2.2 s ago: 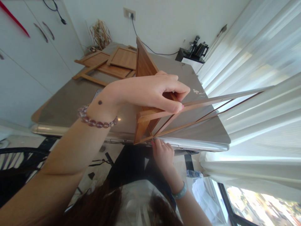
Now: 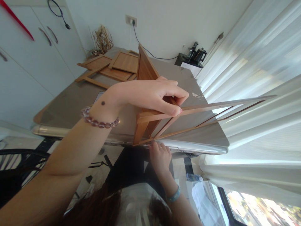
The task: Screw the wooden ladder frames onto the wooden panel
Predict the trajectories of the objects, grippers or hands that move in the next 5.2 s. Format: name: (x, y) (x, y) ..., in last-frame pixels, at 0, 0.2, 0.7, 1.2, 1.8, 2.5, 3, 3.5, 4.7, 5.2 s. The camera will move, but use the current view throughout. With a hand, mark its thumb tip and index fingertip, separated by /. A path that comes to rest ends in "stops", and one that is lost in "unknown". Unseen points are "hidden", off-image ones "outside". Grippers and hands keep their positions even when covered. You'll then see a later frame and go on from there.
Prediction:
right hand: (151, 144)/(152, 149) (149, 144)/(153, 148) (155, 142)/(148, 150) (154, 141)/(147, 147) (155, 151)/(159, 151) (152, 145)/(152, 146) (152, 143)/(145, 147) (155, 143)/(147, 147) (153, 145)/(152, 150) (155, 147)/(153, 151)

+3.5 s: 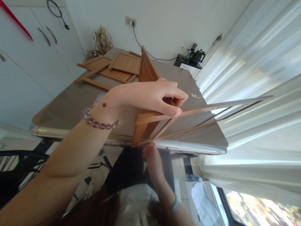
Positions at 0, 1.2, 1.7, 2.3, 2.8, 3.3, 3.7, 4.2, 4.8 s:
left hand: (179, 113)/(166, 109) (180, 114)/(166, 107) (180, 113)/(166, 107) (180, 113)/(166, 108) (180, 113)/(166, 108) (179, 113)/(166, 110) (180, 113)/(165, 109) (180, 113)/(166, 109) (168, 98)/(175, 109)
right hand: (154, 144)/(147, 148) (153, 145)/(152, 150) (154, 147)/(153, 152) (151, 147)/(152, 148) (152, 143)/(148, 148) (153, 147)/(155, 147) (151, 144)/(151, 146) (154, 143)/(146, 147) (152, 143)/(146, 148)

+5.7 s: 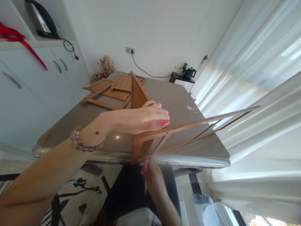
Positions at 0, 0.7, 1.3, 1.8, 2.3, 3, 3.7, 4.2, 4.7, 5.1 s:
small metal hex key: (143, 163) (144, 163) (144, 163) (144, 165) (144, 165) (156, 157) (151, 159) (151, 160) (150, 160) hidden
left hand: (167, 123)/(157, 131) (169, 134)/(157, 130) (171, 134)/(155, 133) (172, 132)/(155, 131) stops
right hand: (151, 159)/(146, 165) (151, 158)/(146, 163) (151, 157)/(145, 166) (152, 160)/(148, 163) (150, 166)/(149, 163) (153, 157)/(160, 155) (151, 162)/(149, 169) (155, 160)/(147, 165) (145, 167)/(143, 171) (161, 163)/(164, 156)

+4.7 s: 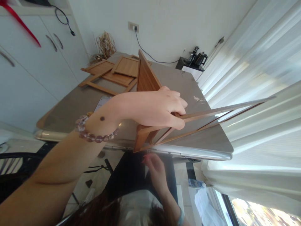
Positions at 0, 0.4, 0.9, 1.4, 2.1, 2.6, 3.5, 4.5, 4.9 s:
wooden panel with ladder frame: (156, 129) (157, 128) (157, 128) (155, 130) (159, 122) (161, 115) (163, 116) (164, 121) (164, 121)
left hand: (183, 123)/(165, 118) (182, 122)/(165, 117) (182, 123)/(165, 120) (181, 122)/(164, 120) (182, 114)/(167, 111) (184, 108)/(169, 107) (188, 111)/(172, 105) (189, 117)/(171, 113) (188, 117)/(171, 113)
right hand: (148, 156)/(145, 158) (164, 152)/(168, 146) (155, 150)/(159, 141) (151, 148)/(157, 143) (153, 143)/(158, 139) (154, 139)/(158, 135) (165, 139)/(163, 133) (163, 150)/(161, 147) (161, 149)/(160, 149)

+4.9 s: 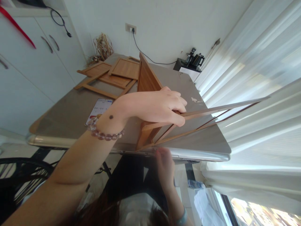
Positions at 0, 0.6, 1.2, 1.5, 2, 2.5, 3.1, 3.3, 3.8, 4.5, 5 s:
right hand: (159, 152)/(158, 152) (157, 150)/(159, 153) (155, 151)/(155, 152) (157, 151)/(157, 150) (150, 155)/(156, 155) (148, 160)/(149, 156) (152, 155)/(155, 161) (156, 153)/(154, 159) (154, 154)/(154, 153) (156, 151)/(147, 154) (156, 152)/(145, 150)

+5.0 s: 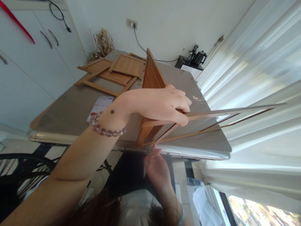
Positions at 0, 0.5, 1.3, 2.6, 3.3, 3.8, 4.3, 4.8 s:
left hand: (188, 122)/(171, 116) (189, 122)/(171, 114) (189, 123)/(172, 115) (190, 120)/(172, 113) (190, 121)/(172, 115) (192, 121)/(184, 118) (193, 119)/(182, 117) (194, 119)/(183, 118)
right hand: (157, 150)/(146, 148) (150, 152)/(152, 151) (156, 145)/(153, 150) (157, 152)/(156, 147) (159, 149)/(152, 159) (159, 149)/(150, 152) (148, 152)/(152, 150) (158, 145)/(154, 156)

